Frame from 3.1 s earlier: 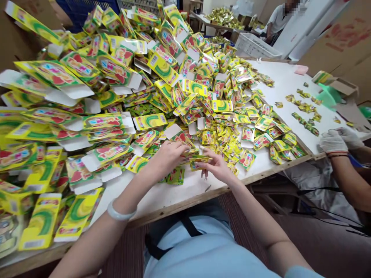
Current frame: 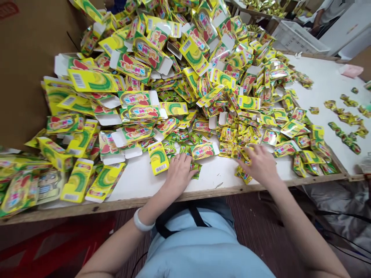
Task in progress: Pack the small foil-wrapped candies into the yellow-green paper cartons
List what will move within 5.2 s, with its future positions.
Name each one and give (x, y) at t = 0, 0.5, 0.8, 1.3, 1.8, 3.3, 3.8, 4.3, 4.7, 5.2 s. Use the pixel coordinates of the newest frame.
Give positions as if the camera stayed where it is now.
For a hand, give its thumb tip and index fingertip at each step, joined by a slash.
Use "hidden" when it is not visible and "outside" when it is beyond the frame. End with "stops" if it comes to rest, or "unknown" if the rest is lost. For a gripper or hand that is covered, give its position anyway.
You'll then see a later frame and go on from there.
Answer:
yellow-green paper carton: (158, 158) (158, 158) (158, 158) (158, 158) (158, 158) (158, 158) (158, 158) (158, 158) (155, 156) (188, 177)
bunch of foil-wrapped candies: hidden (202, 175) (203, 173) (235, 161) (232, 148) hidden hidden hidden hidden hidden
bunch of foil-wrapped candies: hidden hidden hidden hidden hidden hidden (204, 157) (209, 158) (222, 154) (206, 169)
left hand: (194, 169)/(191, 164) (201, 162)/(206, 169) (204, 168)/(208, 169) (212, 155)/(208, 142) unknown
right hand: (242, 157)/(242, 149) (215, 187)/(205, 187) (215, 189)/(206, 184) (232, 165)/(231, 161) (232, 152)/(234, 145) unknown

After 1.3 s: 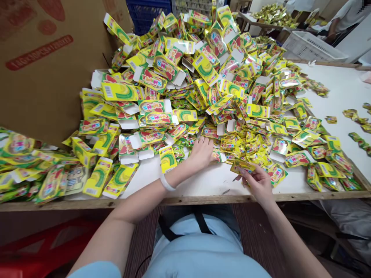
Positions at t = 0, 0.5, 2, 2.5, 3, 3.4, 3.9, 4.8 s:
yellow-green paper carton: (168, 159) (168, 159) (168, 159) (168, 159) (168, 159) (167, 157) (197, 177) (215, 188)
bunch of foil-wrapped candies: (242, 167) (239, 153) hidden hidden hidden hidden hidden hidden
bunch of foil-wrapped candies: hidden hidden hidden (212, 161) (216, 163) (229, 159) (213, 173) hidden
right hand: (239, 170)/(238, 167) (240, 157)/(242, 151) unknown

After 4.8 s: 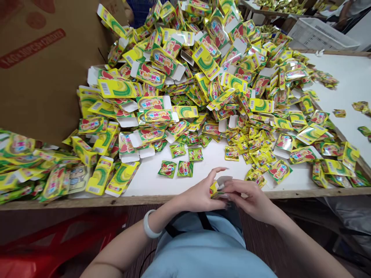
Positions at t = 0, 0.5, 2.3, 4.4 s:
yellow-green paper carton: (148, 135) (148, 135) (190, 143) hidden
left hand: (229, 207)/(229, 173) (188, 171)/(184, 164) (194, 146)/(190, 139) (174, 169)/(170, 168)

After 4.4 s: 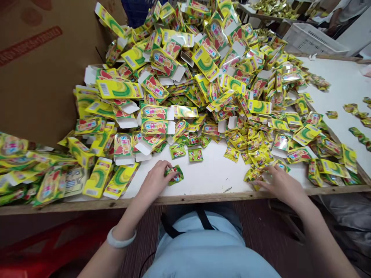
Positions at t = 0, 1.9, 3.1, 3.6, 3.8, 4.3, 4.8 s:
yellow-green paper carton: hidden hidden (198, 176) (212, 178) hidden hidden hidden
bunch of foil-wrapped candies: (174, 175) (233, 155) (208, 168) hidden hidden hidden hidden
bunch of green foil-wrapped candies: hidden hidden hidden hidden hidden (193, 162) (241, 163)
right hand: (260, 176)/(267, 171) (230, 159)/(229, 158) (211, 171)/(209, 175) unknown

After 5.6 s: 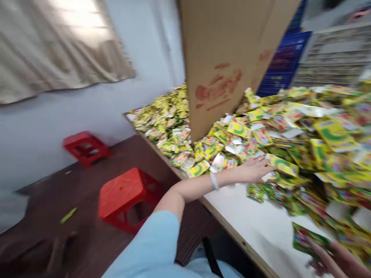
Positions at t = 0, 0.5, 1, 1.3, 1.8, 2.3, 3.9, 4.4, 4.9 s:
yellow-green paper carton: hidden hidden hidden (284, 202) (273, 211) (275, 217) hidden hidden hidden
yellow-green paper carton: hidden hidden hidden hidden hidden hidden (255, 157) (255, 157) (262, 178)
bunch of green foil-wrapped candies: hidden hidden (317, 196) (321, 196) (295, 214) (302, 211) hidden hidden hidden
bunch of foil-wrapped candies: hidden hidden hidden hidden hidden hidden (266, 195) (280, 215) (301, 230)

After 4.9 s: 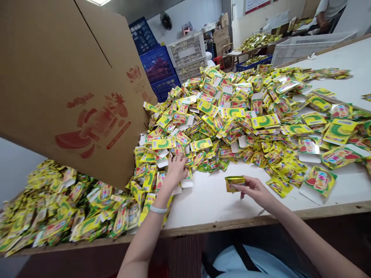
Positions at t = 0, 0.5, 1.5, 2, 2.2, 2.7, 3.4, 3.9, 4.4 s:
yellow-green paper carton: (198, 172) (213, 184) (227, 199) hidden hidden hidden hidden hidden hidden
bunch of foil-wrapped candies: (235, 184) (231, 191) (234, 194) hidden hidden hidden hidden hidden hidden
bunch of foil-wrapped candies: hidden hidden hidden hidden hidden (215, 176) (215, 182) (229, 181) (243, 183)
right hand: (234, 185)/(230, 182) (230, 189)/(224, 189) (235, 193)/(237, 200) unknown

